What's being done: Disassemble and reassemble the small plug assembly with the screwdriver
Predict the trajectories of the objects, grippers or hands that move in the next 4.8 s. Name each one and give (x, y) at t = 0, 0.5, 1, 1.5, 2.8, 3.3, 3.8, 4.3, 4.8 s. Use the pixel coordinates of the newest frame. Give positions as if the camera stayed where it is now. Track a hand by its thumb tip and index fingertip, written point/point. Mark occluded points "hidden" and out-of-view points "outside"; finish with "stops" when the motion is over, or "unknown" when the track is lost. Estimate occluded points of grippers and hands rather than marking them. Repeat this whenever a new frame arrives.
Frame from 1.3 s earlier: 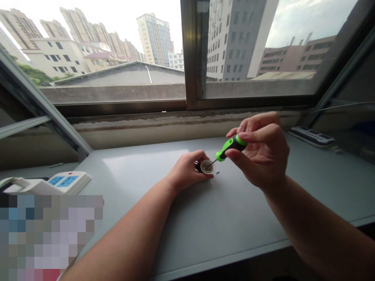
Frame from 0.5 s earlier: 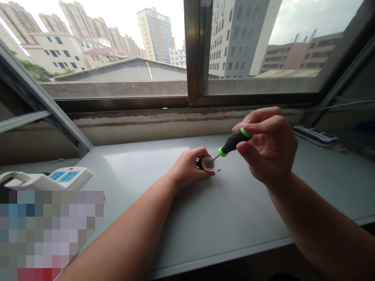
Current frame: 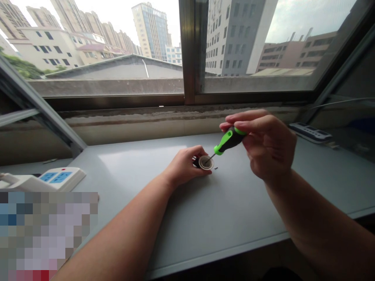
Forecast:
green and black screwdriver: (224, 145) (224, 146) (226, 146) (224, 144) (225, 143) (223, 143) (223, 142) (223, 143) (268, 124)
purple and white lamp socket plug: (203, 162) (204, 163) (204, 163) (203, 163) (203, 162) (203, 163) (204, 162) (204, 162) (191, 148)
left hand: (212, 173)/(206, 162) (212, 173)/(206, 163) (212, 173)/(207, 163) (212, 173)/(207, 163) (211, 173)/(207, 162) (212, 173)/(207, 162) (212, 173)/(207, 162) (212, 173)/(208, 161) (202, 151)/(196, 146)
right hand: (239, 143)/(235, 133) (232, 147)/(235, 133) (234, 147)/(236, 130) (232, 144)/(238, 124) (237, 143)/(240, 129) (237, 138)/(238, 124) (235, 140)/(234, 125) (237, 139)/(232, 124) (268, 114)/(273, 100)

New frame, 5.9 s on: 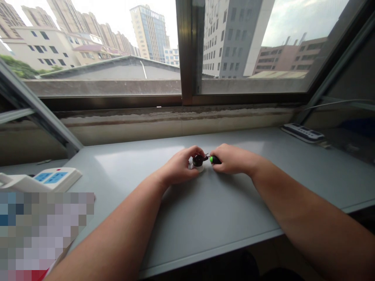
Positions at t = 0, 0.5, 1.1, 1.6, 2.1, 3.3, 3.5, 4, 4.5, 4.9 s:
green and black screwdriver: (216, 160) (224, 148) (216, 158) (215, 156) (240, 124) (234, 134) (238, 131) (238, 132) (235, 135) (236, 135)
purple and white lamp socket plug: (197, 161) (199, 166) (199, 167) (199, 167) (200, 167) stops
left hand: (195, 170)/(205, 159) (200, 173)/(205, 160) (203, 175)/(203, 166) (202, 175)/(203, 166) (205, 176)/(205, 166) stops
right hand: (216, 167)/(217, 167) (219, 155)/(211, 156) (209, 167)/(207, 166) (206, 167)/(208, 164) (252, 107)/(252, 105) (242, 112)/(245, 112) (252, 106)/(256, 107) (251, 106)/(250, 112) (245, 110)/(249, 113) (249, 110)/(252, 111)

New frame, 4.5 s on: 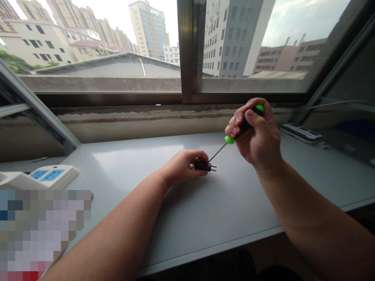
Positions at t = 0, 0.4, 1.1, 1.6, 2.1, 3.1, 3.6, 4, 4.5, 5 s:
green and black screwdriver: (235, 133) (236, 134) (228, 131) (223, 131) (218, 134) (230, 132) (228, 134) (229, 136) (219, 131) (217, 129)
right hand: (246, 109)/(250, 112) (250, 109)/(253, 110) (231, 126)/(252, 97) (221, 120)/(234, 105) (217, 122)/(217, 102) (254, 103)/(246, 103) (249, 106)/(234, 110) (238, 106)/(234, 107) (214, 117)/(220, 94) (217, 112)/(217, 98)

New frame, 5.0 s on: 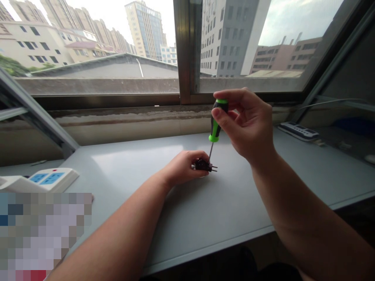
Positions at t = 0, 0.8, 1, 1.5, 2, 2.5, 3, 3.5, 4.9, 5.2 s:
green and black screwdriver: (216, 130) (217, 132) (216, 134) (215, 133) (216, 133) (219, 131) (235, 121) (223, 152) stops
purple and white lamp socket plug: (203, 165) (203, 166) (203, 166) (203, 166) (202, 166) (203, 166) (202, 164) (201, 157) (202, 160) (202, 160)
left hand: (206, 175)/(207, 166) (206, 175)/(208, 166) (206, 174)/(208, 166) (207, 175)/(208, 165) (206, 175)/(208, 166) (206, 174)/(208, 166) (207, 173)/(208, 164) (203, 152)/(202, 152) (179, 144)/(174, 147) (179, 146)/(168, 149)
right hand: (215, 112)/(214, 99) (221, 112)/(221, 107) (223, 111)/(218, 108) (219, 113)/(219, 106) (219, 115)/(221, 107) (212, 125)/(223, 103) (234, 114)/(245, 94) (217, 146)/(218, 137) (227, 131)/(231, 136) (230, 132)/(238, 135)

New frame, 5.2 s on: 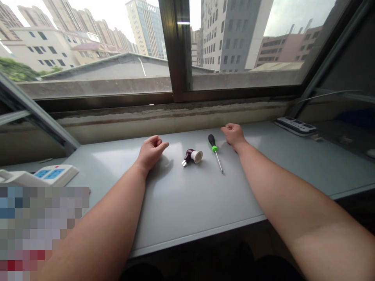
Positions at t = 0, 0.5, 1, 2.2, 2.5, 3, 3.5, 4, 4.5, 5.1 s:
green and black screwdriver: (215, 150) (215, 150) (215, 150) (215, 150) (218, 151) (222, 128) (223, 130) (223, 123) (206, 126) (200, 129)
purple and white lamp socket plug: (193, 157) (193, 157) (193, 157) (193, 157) (193, 157) (181, 149) (188, 152) (196, 162) (199, 166) (199, 167)
left hand: (169, 144)/(159, 147) (164, 144)/(149, 146) (159, 145)/(148, 147) (168, 138)/(167, 134) (185, 146)/(181, 142) (189, 155)/(183, 150) (189, 145)/(185, 149) (201, 170)/(203, 156) (208, 172)/(200, 166) (207, 173)/(200, 167)
right hand: (222, 129)/(230, 132) (224, 132)/(232, 131) (224, 133)/(231, 132) (209, 135)/(214, 127) (210, 148)/(206, 131) (223, 121)/(229, 117) (223, 123)/(231, 119) (224, 114)/(231, 107) (201, 127)/(211, 94) (195, 119)/(200, 99)

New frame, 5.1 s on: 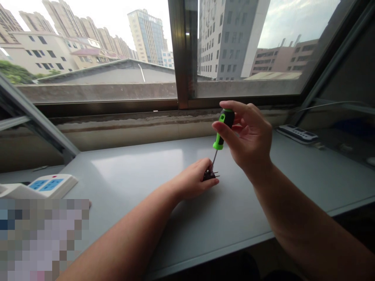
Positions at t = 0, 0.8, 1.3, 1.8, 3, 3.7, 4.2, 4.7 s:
green and black screwdriver: (220, 139) (221, 138) (220, 138) (222, 140) (220, 139) (215, 138) (237, 131) (234, 132)
left hand: (218, 182)/(210, 176) (218, 183)/(214, 174) (218, 183)/(214, 174) (218, 183)/(214, 175) (218, 184)/(214, 175) (219, 183)/(214, 174) (215, 174)/(213, 170) (211, 161)/(208, 165)
right hand: (215, 129)/(220, 109) (229, 111)/(222, 106) (236, 105)/(222, 107) (243, 103)/(230, 106) (237, 106)/(223, 105) (215, 122)/(221, 103) (252, 110)/(254, 103) (249, 116)/(251, 110)

